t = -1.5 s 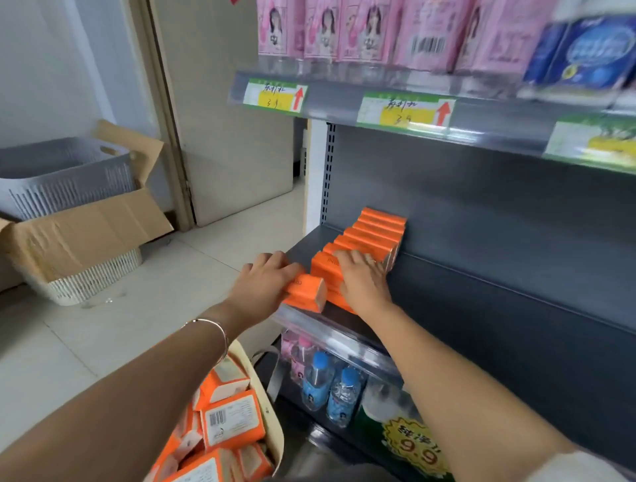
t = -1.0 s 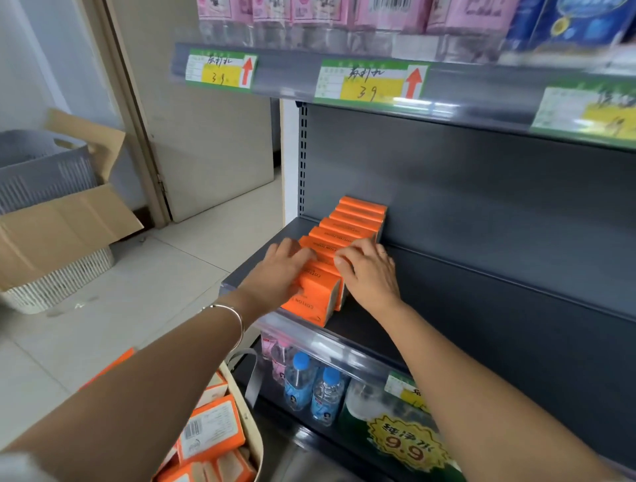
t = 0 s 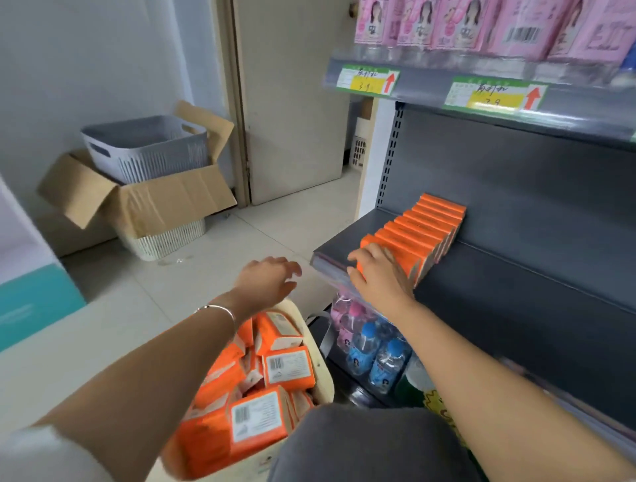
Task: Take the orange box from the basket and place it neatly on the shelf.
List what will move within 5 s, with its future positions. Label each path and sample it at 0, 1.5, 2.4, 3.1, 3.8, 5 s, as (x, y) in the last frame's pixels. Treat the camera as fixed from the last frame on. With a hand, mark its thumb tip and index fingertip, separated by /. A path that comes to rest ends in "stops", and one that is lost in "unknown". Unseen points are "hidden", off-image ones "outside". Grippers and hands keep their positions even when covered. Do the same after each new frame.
orange tissue pack: hidden (228, 332) (323, 260) (489, 245) (480, 235) (487, 221)
orange tissue pack: hidden (223, 358) (293, 283) (436, 235) (445, 215) (466, 246)
left hand: (294, 278)/(302, 267) (211, 356)/(210, 335) (283, 291)/(282, 263) (442, 236)/(453, 209) (462, 205)/(466, 183) (445, 251)/(459, 219)
right hand: (352, 266)/(351, 255) (246, 331)/(243, 319) (339, 268)/(344, 250) (514, 255)/(524, 237) (499, 237)/(508, 222) (497, 244)/(515, 231)

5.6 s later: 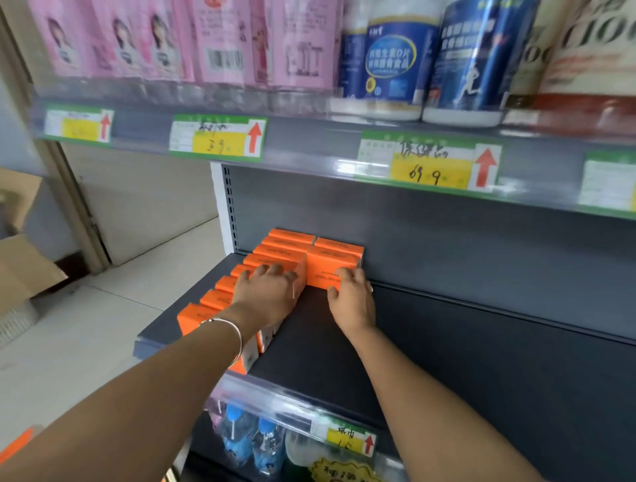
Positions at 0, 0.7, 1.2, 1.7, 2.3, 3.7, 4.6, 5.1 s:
orange tissue pack: hidden (104, 460) (104, 460) (100, 458) (88, 428) (320, 277) (332, 266) (332, 266)
orange tissue pack: hidden hidden outside (30, 458) (14, 438) (278, 258) (326, 282) (318, 289)
left hand: (292, 293)/(296, 270) outside outside outside/(14, 433) outside (241, 263)/(264, 234) (279, 285)/(281, 247) (275, 312)/(275, 279)
right hand: (332, 285)/(338, 270) (87, 397)/(92, 374) (67, 459)/(71, 443) outside/(89, 436) (97, 441)/(103, 414) (339, 285)/(338, 259) (335, 297)/(348, 273) (335, 301)/(333, 272)

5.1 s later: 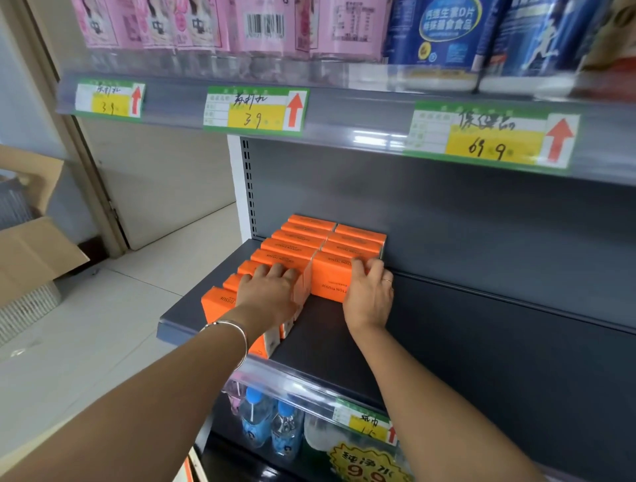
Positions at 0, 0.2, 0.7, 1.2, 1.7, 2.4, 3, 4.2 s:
orange tissue pack: outside outside outside outside outside (110, 453) (80, 471) (113, 433)
left hand: (297, 298)/(297, 264) (295, 295)/(296, 265) (106, 359)/(111, 341) outside outside/(81, 479) outside/(76, 441) outside/(67, 455) outside
right hand: (357, 289)/(356, 259) (348, 285)/(349, 256) (161, 345)/(169, 337) (131, 476)/(128, 456) outside/(148, 455) (112, 437)/(121, 439) outside/(86, 446) (111, 440)/(129, 405)

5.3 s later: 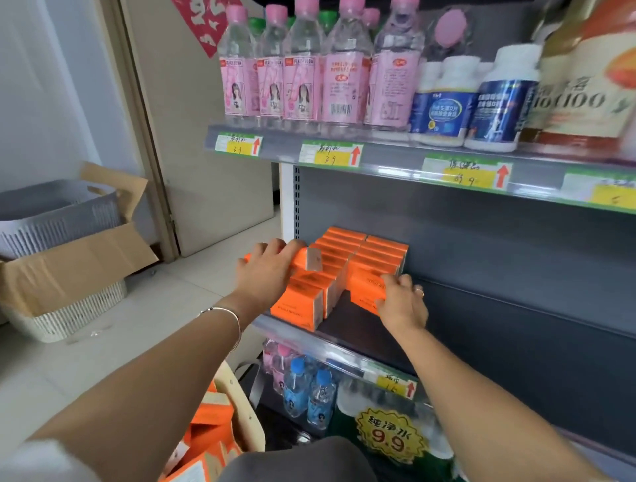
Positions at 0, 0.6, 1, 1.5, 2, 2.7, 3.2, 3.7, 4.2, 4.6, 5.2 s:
orange tissue pack: (369, 290) (360, 282) (364, 279) (369, 276) stops
orange tissue pack: (298, 259) (324, 257) (340, 261) (368, 294) (356, 295) (361, 291) stops
orange tissue pack: (206, 406) (206, 406) (206, 406) (206, 406) (206, 406) (206, 406) (206, 406) (200, 406) (196, 404) (205, 370) (233, 325)
orange tissue pack: (168, 438) (168, 438) (168, 438) (168, 438) (168, 438) (168, 438) (168, 438) (171, 427) (176, 423) (176, 399) (182, 345)
left hand: (291, 264)/(301, 240) (311, 257)/(320, 235) (321, 259)/(331, 239) (320, 317)/(333, 282) (323, 307)/(331, 278) (202, 339)/(207, 329) (146, 421)/(154, 411) (201, 444)/(175, 416) (176, 442)/(170, 421) (161, 404)/(157, 384) (163, 322)/(159, 320)
right hand: (381, 298)/(383, 274) (371, 285)/(371, 263) (341, 274)/(346, 242) (380, 300)/(391, 282) (369, 299)/(375, 279) (252, 333)/(251, 324) (204, 395)/(198, 382) (206, 414)/(203, 395) (205, 405)/(204, 391) (208, 370)/(211, 345) (235, 322)/(245, 302)

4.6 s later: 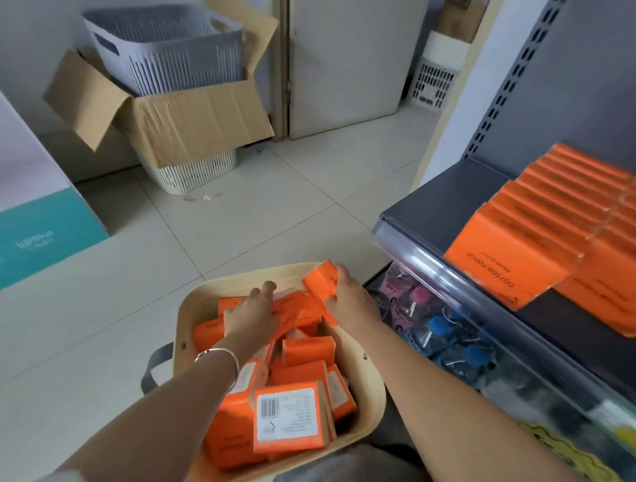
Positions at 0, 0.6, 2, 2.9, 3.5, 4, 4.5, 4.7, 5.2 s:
orange tissue pack: (323, 286) (395, 261) outside outside stops
orange tissue pack: (292, 310) (334, 271) (561, 275) (584, 289) outside (580, 307) (576, 315) stops
left hand: (277, 310)/(273, 286) (318, 232)/(307, 225) (609, 275)/(586, 223) (615, 296)/(597, 232) (553, 311)/(573, 242) (538, 300)/(566, 238) (537, 292)/(553, 248) (398, 294)/(408, 268) (234, 338)/(248, 320)
right hand: (332, 292)/(338, 262) (408, 260)/(422, 232) outside outside outside (609, 343)/outside (629, 322)/(629, 280) (503, 318)/(496, 283) (319, 346)/(315, 322)

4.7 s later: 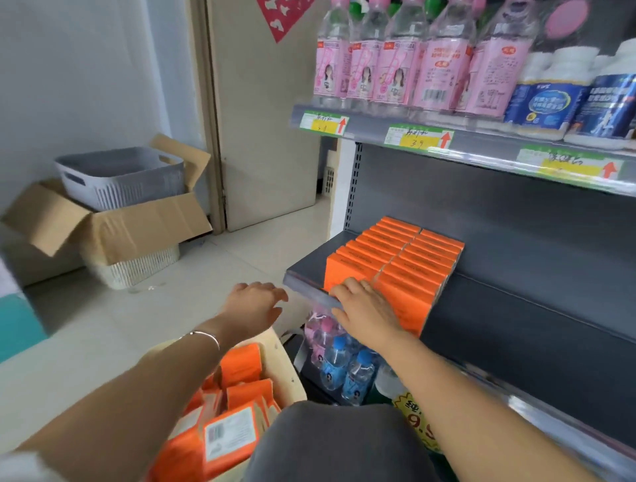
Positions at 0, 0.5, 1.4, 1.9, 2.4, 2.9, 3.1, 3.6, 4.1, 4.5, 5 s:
orange tissue pack: (232, 437) (232, 437) (222, 416) (219, 359) (228, 352) (233, 364) (240, 353) (282, 289) (433, 251) (493, 261) (477, 262)
orange tissue pack: hidden (171, 386) (171, 386) (176, 386) (180, 386) (187, 391) (197, 367) (243, 294) (393, 255) (443, 242) (460, 236)
left hand: (281, 303)/(288, 291) (183, 372)/(193, 360) (204, 399)/(205, 393) (200, 352)/(201, 355) (176, 384)/(181, 369) (194, 394)/(188, 380) (194, 372)/(199, 359) (226, 299)/(235, 279) (358, 255)/(369, 234) (408, 239)/(426, 221) (432, 231)/(451, 213)
right hand: (333, 304)/(331, 289) (247, 363)/(244, 350) (234, 414)/(225, 390) (242, 349)/(235, 332) (238, 360)/(244, 343) (247, 363)/(248, 352) (254, 357)/(256, 344) (298, 299)/(301, 276) (435, 269)/(449, 244) (495, 280)/(509, 262) (495, 266)/(495, 251)

